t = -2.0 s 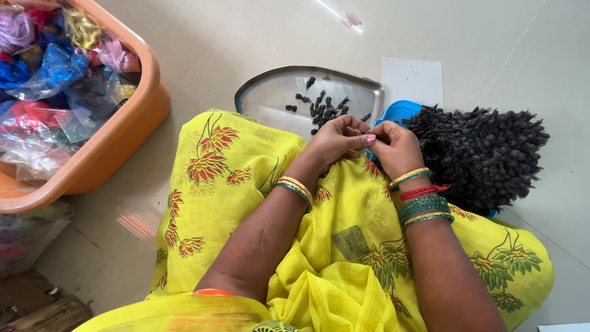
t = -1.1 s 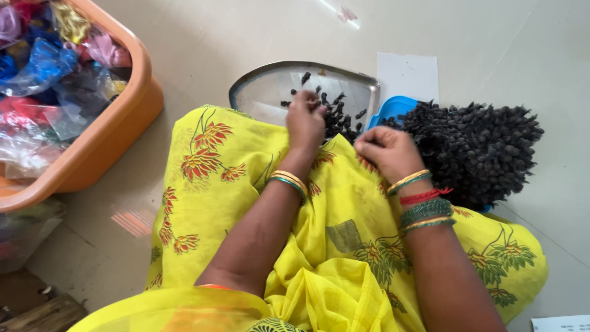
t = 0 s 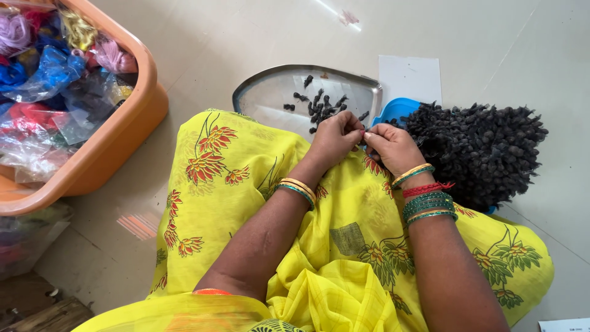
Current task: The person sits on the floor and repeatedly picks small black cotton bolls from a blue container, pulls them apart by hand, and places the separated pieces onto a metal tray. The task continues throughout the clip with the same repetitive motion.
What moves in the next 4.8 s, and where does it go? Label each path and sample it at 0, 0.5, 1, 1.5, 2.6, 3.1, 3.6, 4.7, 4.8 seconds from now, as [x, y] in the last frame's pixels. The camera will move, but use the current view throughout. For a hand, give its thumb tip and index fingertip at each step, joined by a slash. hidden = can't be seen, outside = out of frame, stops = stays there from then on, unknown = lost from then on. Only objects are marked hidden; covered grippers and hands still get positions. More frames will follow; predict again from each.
small bunch of black cotton bolls: [366, 135] [362, 142] [373, 136] [362, 136] [378, 145] [363, 129] [375, 131] [379, 124] [370, 129]
left hand: [361, 132]/[358, 130] [341, 124]/[340, 120] [375, 138]/[374, 130] [361, 135]/[363, 131] [379, 157]/[379, 150] [365, 131]/[369, 128] [363, 131]/[365, 131] [341, 124]/[331, 120] [352, 131]/[331, 97]
right hand: [365, 135]/[362, 140] [360, 142]/[363, 149] [373, 130]/[374, 129] [367, 134]/[371, 130] [380, 133]/[381, 124] [375, 126]/[368, 123] [378, 136]/[376, 133] [376, 127]/[374, 127] [372, 129]/[372, 130]

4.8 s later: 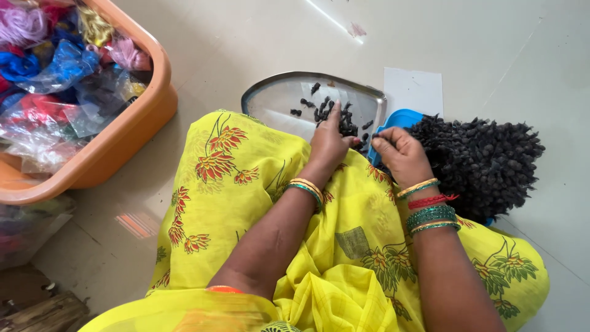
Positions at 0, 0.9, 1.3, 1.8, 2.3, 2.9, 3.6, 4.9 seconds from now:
small bunch of black cotton bolls: [376, 136] [368, 140] [376, 143] [385, 144] [367, 144] [377, 131] [367, 141] [366, 139]
left hand: [357, 138]/[338, 104] [362, 141]/[358, 139] [344, 124]/[325, 99] [353, 204]/[348, 202] [351, 165]/[352, 164] [375, 138]/[372, 132] [369, 137]/[363, 141] [364, 135]/[363, 140]
right hand: [378, 137]/[377, 138] [370, 145]/[370, 143] [373, 145]/[375, 147] [379, 142]/[383, 140] [372, 147]/[372, 144] [377, 133]/[383, 130] [371, 146]/[367, 144] [365, 147]/[368, 142]

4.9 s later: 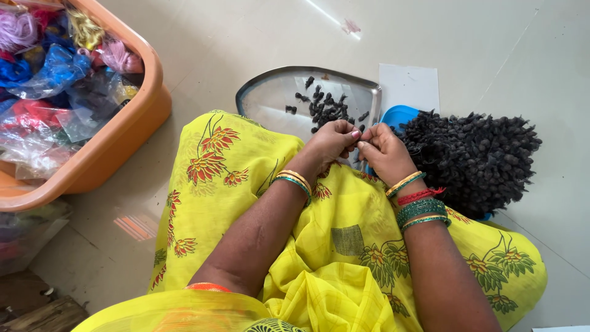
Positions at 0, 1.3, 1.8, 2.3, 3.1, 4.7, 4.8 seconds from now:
small bunch of black cotton bolls: [360, 136] [368, 135] [400, 133] [387, 130] [374, 130] [365, 139] [369, 140]
left hand: [359, 132]/[358, 137] [315, 111]/[312, 114] [323, 109]/[322, 113] [355, 118]/[356, 120] [371, 145]/[366, 152] [134, 200]/[50, 158] [179, 205]/[119, 178]
right hand: [359, 144]/[363, 139] [373, 136]/[371, 135] [406, 133]/[404, 134] [395, 134]/[389, 137] [381, 133]/[378, 131] [363, 144]/[362, 135] [367, 138]/[367, 141]

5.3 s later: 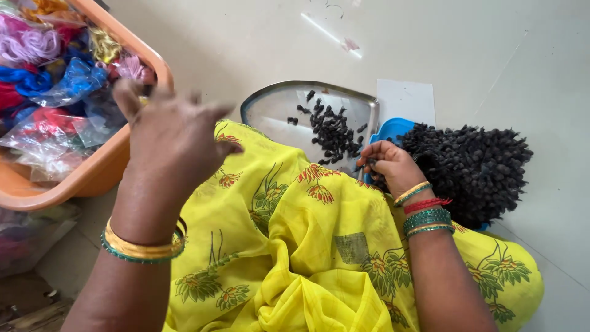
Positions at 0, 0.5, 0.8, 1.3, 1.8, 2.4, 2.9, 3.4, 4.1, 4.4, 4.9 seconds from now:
small bunch of black cotton bolls: [371, 161] [362, 156] [364, 154] [356, 151] [356, 157] [372, 160] [359, 148] [361, 152] [365, 155] stops
left hand: [237, 152]/[222, 131] [363, 144]/[360, 158] [359, 154]/[358, 154] [353, 154]/[353, 142] [344, 149]/[341, 136] [372, 169]/[369, 153] [357, 147]/[355, 150] [360, 141]/[358, 156] [358, 150]/[360, 152] [361, 153]/[374, 148] [364, 156]/[366, 145]
right hand: [375, 166]/[366, 155] [362, 159]/[361, 155] [357, 156]/[362, 149] [357, 155]/[361, 154] [356, 160]/[358, 161] [387, 129]/[373, 136] [363, 151]/[363, 148] [363, 158]/[363, 160] [370, 151]/[366, 156] [375, 150]/[369, 151] [372, 150]/[370, 153]

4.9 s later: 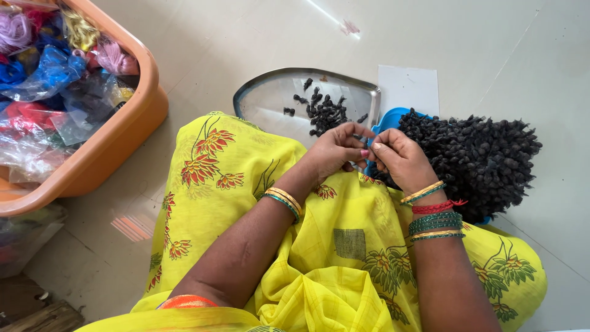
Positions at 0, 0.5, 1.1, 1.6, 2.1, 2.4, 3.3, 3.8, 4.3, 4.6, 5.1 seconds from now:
left hand: [367, 151]/[368, 140] [365, 148]/[367, 141] [343, 133]/[342, 132] [350, 135]/[343, 117] [366, 154]/[364, 145] [368, 155]/[365, 147] [359, 153]/[355, 143] [352, 147]/[351, 140] [354, 133]/[356, 133] [362, 154]/[362, 148] [359, 149]/[359, 146]
right hand: [375, 145]/[373, 148] [374, 143]/[372, 145] [362, 148]/[363, 151] [374, 149]/[362, 144] [365, 150]/[373, 144] [366, 153]/[373, 146] [365, 158]/[365, 159] [363, 157]/[364, 159] [379, 146]/[367, 135] [363, 156]/[370, 137] [363, 155]/[363, 151]

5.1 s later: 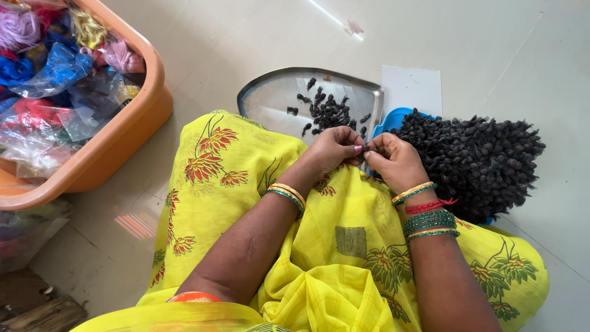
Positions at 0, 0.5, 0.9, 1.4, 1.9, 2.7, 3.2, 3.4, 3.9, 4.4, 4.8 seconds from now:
left hand: [362, 148]/[363, 145] [361, 148]/[355, 147] [358, 143]/[353, 148] [340, 133]/[334, 137] [357, 134]/[355, 127] [362, 137]/[361, 138] [365, 148]/[363, 142] [368, 152]/[365, 145] [366, 140]/[367, 140] [365, 139]/[363, 136] [359, 139]/[358, 134]
right hand: [367, 153]/[367, 150] [362, 154]/[362, 152] [359, 154]/[362, 154] [357, 160]/[360, 158] [366, 157]/[354, 149] [367, 154]/[364, 155] [365, 156]/[364, 157] [365, 152]/[370, 153] [366, 149]/[367, 140] [369, 144]/[367, 144] [366, 148]/[363, 144]

